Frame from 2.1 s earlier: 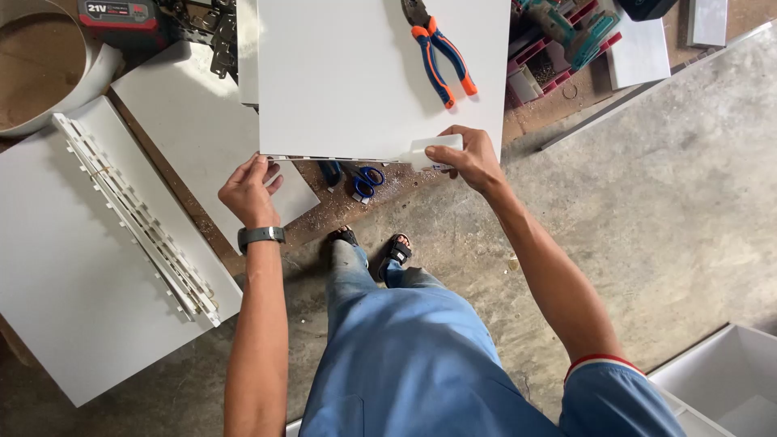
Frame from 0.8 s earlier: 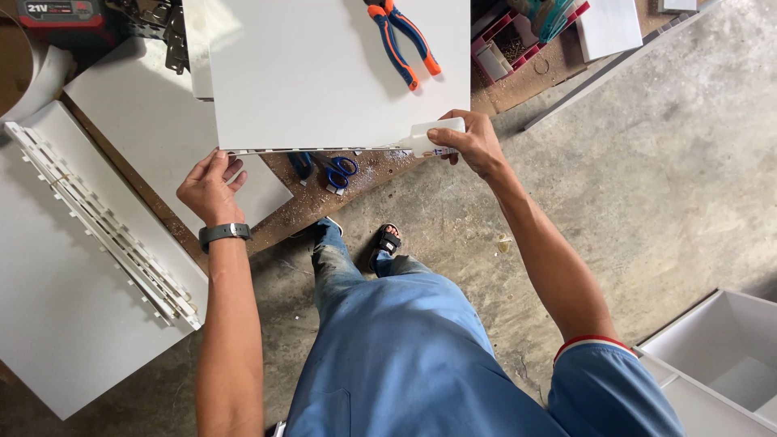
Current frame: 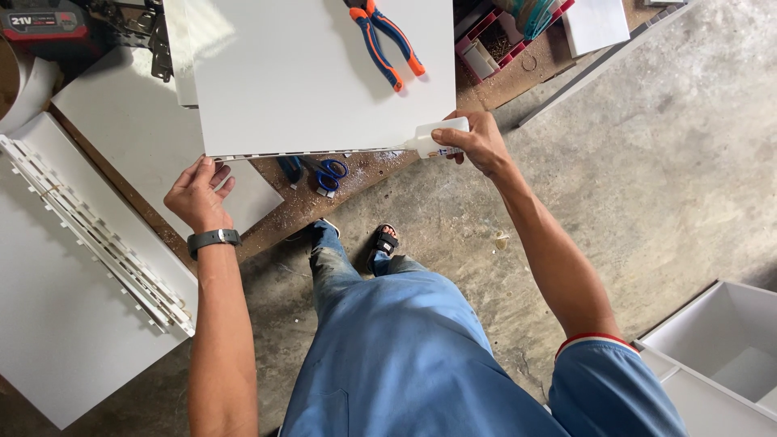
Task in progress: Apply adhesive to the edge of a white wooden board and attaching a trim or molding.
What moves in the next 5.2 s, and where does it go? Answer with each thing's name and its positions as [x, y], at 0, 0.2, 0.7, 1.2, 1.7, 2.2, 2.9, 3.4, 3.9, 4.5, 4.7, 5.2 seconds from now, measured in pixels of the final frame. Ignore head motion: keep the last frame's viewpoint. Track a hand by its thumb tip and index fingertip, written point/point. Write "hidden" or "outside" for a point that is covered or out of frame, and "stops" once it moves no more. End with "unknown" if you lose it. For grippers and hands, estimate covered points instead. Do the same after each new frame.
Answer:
white glue bottle: [441, 137] [449, 138] [462, 140] [461, 139] [481, 140] [483, 141] [504, 143] [502, 142] [519, 142] [519, 144] [518, 143] [537, 134]
white notched trim strip: [330, 152] [327, 151] [327, 152] [326, 152] [326, 152] [324, 153] [322, 154] [318, 155] [315, 155] [314, 156] [314, 156] [323, 157]
left hand: [209, 161]/[210, 156] [208, 163]/[208, 157] [207, 162]/[208, 157] [206, 163]/[206, 156] [206, 163]/[206, 157] [204, 163]/[206, 158] [200, 166]/[201, 160] [197, 167]/[199, 162] [192, 168]/[195, 163] stops
right hand: [439, 136]/[441, 133] [449, 136]/[448, 132] [462, 138]/[462, 136] [461, 137]/[462, 136] [481, 137]/[479, 134] [481, 137]/[481, 134] [503, 140]/[501, 137] [501, 140]/[499, 137] [519, 139]/[515, 137] [518, 141]/[516, 139] [518, 139]/[517, 140] [544, 138]/[530, 122]

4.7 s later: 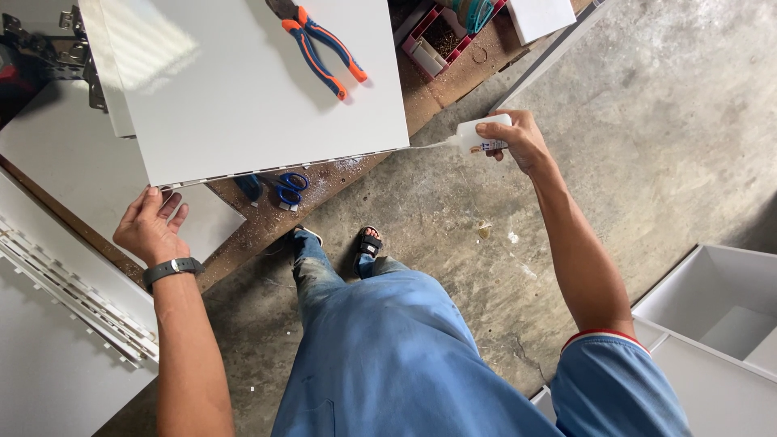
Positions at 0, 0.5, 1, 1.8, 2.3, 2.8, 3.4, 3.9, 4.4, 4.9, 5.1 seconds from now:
large white board: [259, 58] [259, 58] [259, 58] [243, 20] [244, 1] [242, 1] [234, 3] [231, 9] outside [240, 30] [235, 35]
white glue bottle: [482, 134] [499, 123] [430, 100] [413, 118] stops
white notched trim strip: [282, 168] [291, 167] [288, 177] hidden hidden hidden hidden hidden hidden [267, 201] [262, 200]
left hand: [154, 192]/[157, 187] [156, 189]/[155, 186] [153, 193]/[151, 191] [386, 185]/[393, 151] [391, 172]/[392, 168] [396, 174]/[398, 164] [392, 161]/[403, 158] [395, 155]/[408, 148] [398, 152]/[412, 147] outside outside
right hand: [483, 130]/[484, 130] [508, 126]/[495, 111] [418, 110]/[437, 90] [357, 235]/[338, 224] [368, 215]/[343, 197] [386, 180]/[371, 157] [351, 190]/[337, 168] [323, 193]/[309, 174] [296, 185]/[274, 170] [306, 191]/[292, 176] [304, 185]/[292, 169]

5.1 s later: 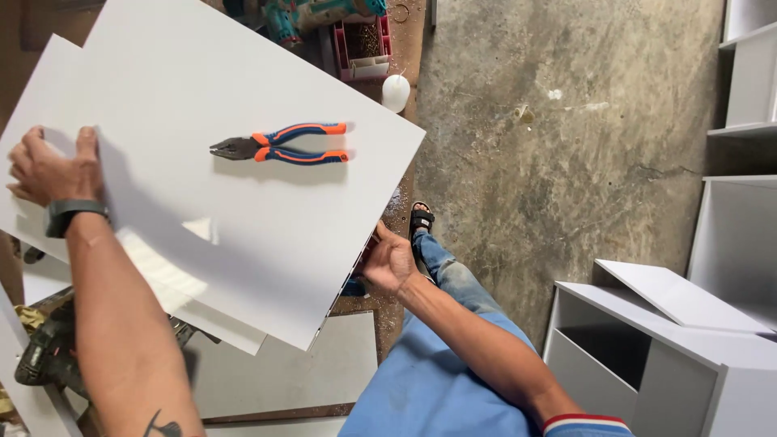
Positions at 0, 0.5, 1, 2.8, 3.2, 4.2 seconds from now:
large white board: [216, 158] [210, 157] [210, 174] [213, 179] [208, 162] [253, 156]
left hand: [87, 137]/[35, 127] [92, 173]/[53, 174] [83, 188]/[56, 192] [68, 164]/[96, 146] [381, 219]/[319, 157] [407, 152]/[343, 166]
right hand: [379, 216]/[355, 212] [385, 201]/[364, 198] [376, 237]/[357, 233] [341, 336]/[322, 325] [363, 305]/[353, 279] [401, 55]/[410, 51]

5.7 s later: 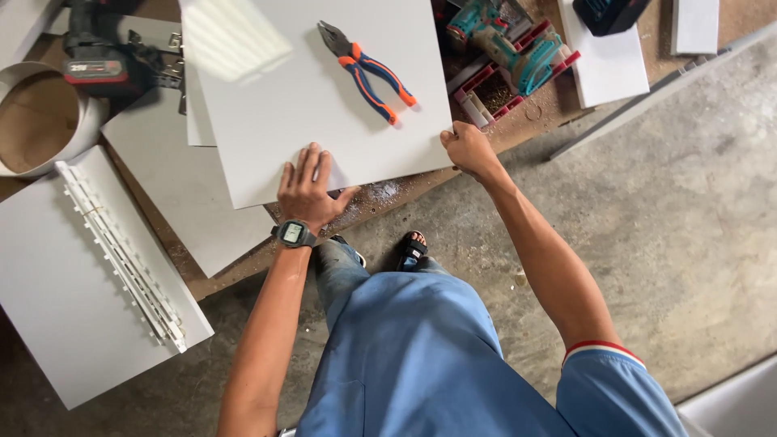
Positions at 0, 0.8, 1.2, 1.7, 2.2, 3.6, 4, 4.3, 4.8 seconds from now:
large white board: [318, 61] [324, 37] [304, 34] [311, 31] [305, 32] [264, 86] [282, 89] [288, 103] [266, 104]
left hand: [357, 186]/[325, 154] [327, 191]/[281, 152] [270, 199]/[226, 164] [218, 197]/[225, 173] [229, 197]/[208, 166] [365, 219]/[367, 213] [160, 157]/[116, 150] [163, 191]/[169, 190] [302, 245]/[298, 233]
right hand: [442, 132]/[450, 145] [444, 123]/[450, 138] [434, 127]/[437, 139] [435, 130]/[435, 140] [433, 128]/[433, 136] [395, 114]/[409, 106] [383, 203]/[379, 199] [409, 200]/[405, 190] [406, 70]/[422, 66]

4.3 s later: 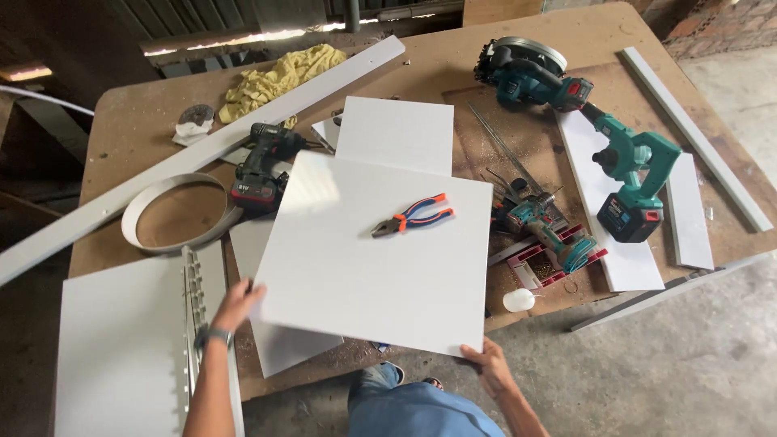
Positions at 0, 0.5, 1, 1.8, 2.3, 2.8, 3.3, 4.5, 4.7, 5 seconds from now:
large white board: [379, 246] [372, 243] [395, 217] [405, 214] [362, 204] stops
bundle of white notched strips: [194, 334] [194, 334] [194, 334] [194, 334] [194, 334] [207, 330] [202, 341] [193, 333] [175, 343] [188, 336]
white notched trim strip: hidden hidden hidden hidden hidden hidden hidden [174, 385] [120, 412] [137, 412]
left hand: [264, 288]/[264, 289] [365, 362]/[359, 352] [332, 305]/[344, 302] [349, 319]/[345, 312] outside [232, 373]/[214, 373] [223, 378]/[219, 387] outside outside outside
right hand: [464, 343]/[459, 335] [478, 242]/[487, 242] [438, 322]/[437, 318] [478, 293]/[472, 298] [350, 291]/[379, 264] [247, 404]/[253, 389] [228, 371]/[239, 379] [229, 373]/[240, 356] [221, 373]/[227, 354] [231, 369]/[233, 348]

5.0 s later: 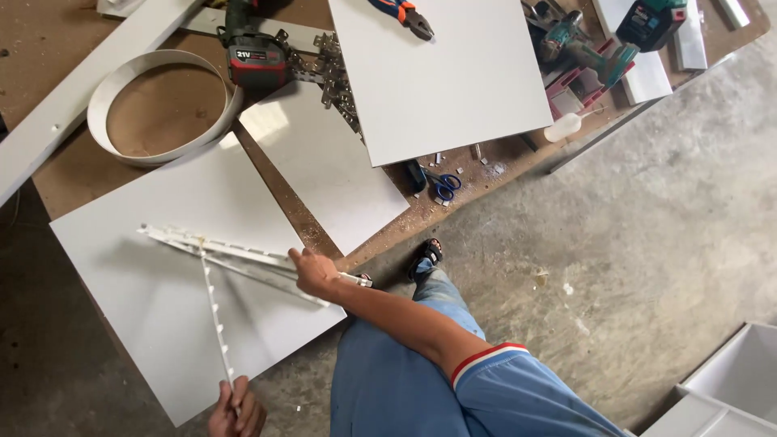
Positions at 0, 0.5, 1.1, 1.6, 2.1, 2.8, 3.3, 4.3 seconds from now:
bundle of white notched strips: [249, 259] [262, 255] [266, 264] [260, 248] stops
white notched trim strip: [222, 346] [153, 340] [136, 339] [348, 239] [442, 156] [438, 152] stops
left hand: [237, 370]/[253, 386] [133, 372]/[134, 377] [100, 365]/[105, 376] [307, 278]/[305, 264] [362, 158]/[361, 162] [354, 161]/[345, 147] [352, 162]/[351, 150] [337, 171]/[337, 170]
right hand: [302, 277]/[291, 259] [304, 274]/[306, 263] [294, 283]/[305, 266] [422, 193]/[402, 186] [533, 126]/[528, 125] [524, 117]/[524, 119] [526, 117]/[527, 112] [540, 127]/[530, 121]

